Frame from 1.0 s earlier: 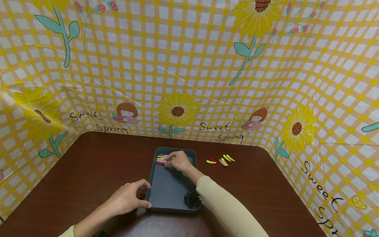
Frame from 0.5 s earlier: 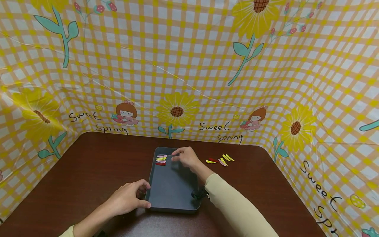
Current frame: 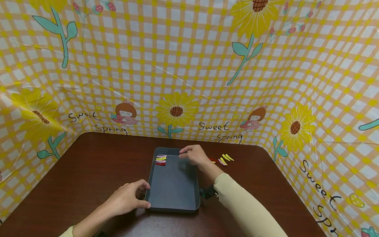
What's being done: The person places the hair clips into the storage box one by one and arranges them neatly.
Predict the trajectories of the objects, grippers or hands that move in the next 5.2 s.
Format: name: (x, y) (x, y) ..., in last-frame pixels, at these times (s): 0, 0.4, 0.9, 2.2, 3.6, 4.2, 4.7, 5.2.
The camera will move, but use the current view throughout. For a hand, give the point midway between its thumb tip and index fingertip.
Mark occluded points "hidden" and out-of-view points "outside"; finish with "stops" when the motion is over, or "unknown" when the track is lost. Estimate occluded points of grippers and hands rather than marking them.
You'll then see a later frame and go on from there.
right hand: (190, 154) (197, 153) (207, 152) (229, 155) (235, 164) (238, 165) (234, 164) (233, 164)

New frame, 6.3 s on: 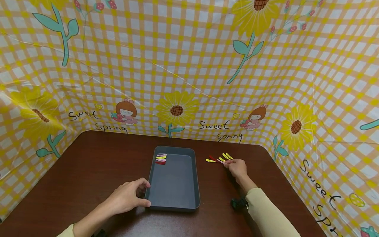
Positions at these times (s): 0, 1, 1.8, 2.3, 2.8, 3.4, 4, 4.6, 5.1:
pink hair clip: (221, 161) (207, 154) (192, 150) (183, 149) (176, 150) (168, 153) (163, 157) (160, 162) (159, 164)
right hand: (234, 163) (220, 155) (205, 151) (197, 150) (190, 151) (183, 154) (178, 158) (175, 162) (174, 164)

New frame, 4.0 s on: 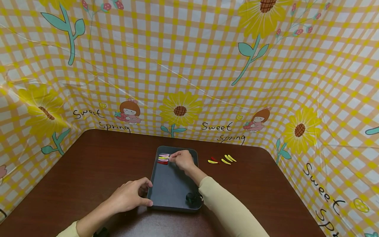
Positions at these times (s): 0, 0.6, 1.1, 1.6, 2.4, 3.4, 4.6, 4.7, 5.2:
pink hair clip: (166, 157) (163, 162) (162, 164) stops
right hand: (180, 158) (178, 163) (176, 164) (176, 165) (177, 164) (190, 155) (213, 151) (214, 151) (221, 154)

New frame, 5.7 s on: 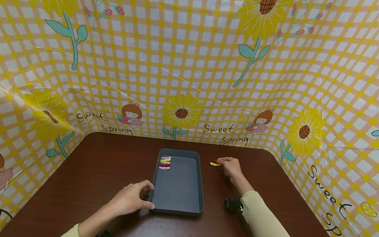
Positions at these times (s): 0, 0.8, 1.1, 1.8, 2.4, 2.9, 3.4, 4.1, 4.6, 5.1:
yellow hair clip: (215, 165) (215, 164) (215, 164) (213, 164) (213, 165) (214, 165) (214, 165) (213, 164) (209, 157) (201, 152)
right hand: (228, 159) (230, 166) (228, 164) (225, 163) (226, 165) (226, 166) (227, 166) (226, 165) (223, 158) (215, 153)

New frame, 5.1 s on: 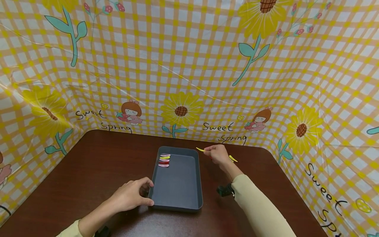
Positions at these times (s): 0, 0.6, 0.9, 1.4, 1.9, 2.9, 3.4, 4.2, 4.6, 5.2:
yellow hair clip: (200, 149) (189, 147) (185, 147) (179, 149) (176, 151) (174, 155) stops
right hand: (214, 151) (203, 149) (199, 148) (194, 150) (191, 152) (189, 156) (189, 157) (189, 157) (189, 155) (194, 153)

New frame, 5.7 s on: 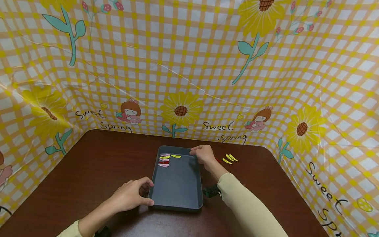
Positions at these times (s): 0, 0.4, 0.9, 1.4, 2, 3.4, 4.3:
right hand: (200, 152) (207, 152) (213, 153) (220, 156) (225, 160) stops

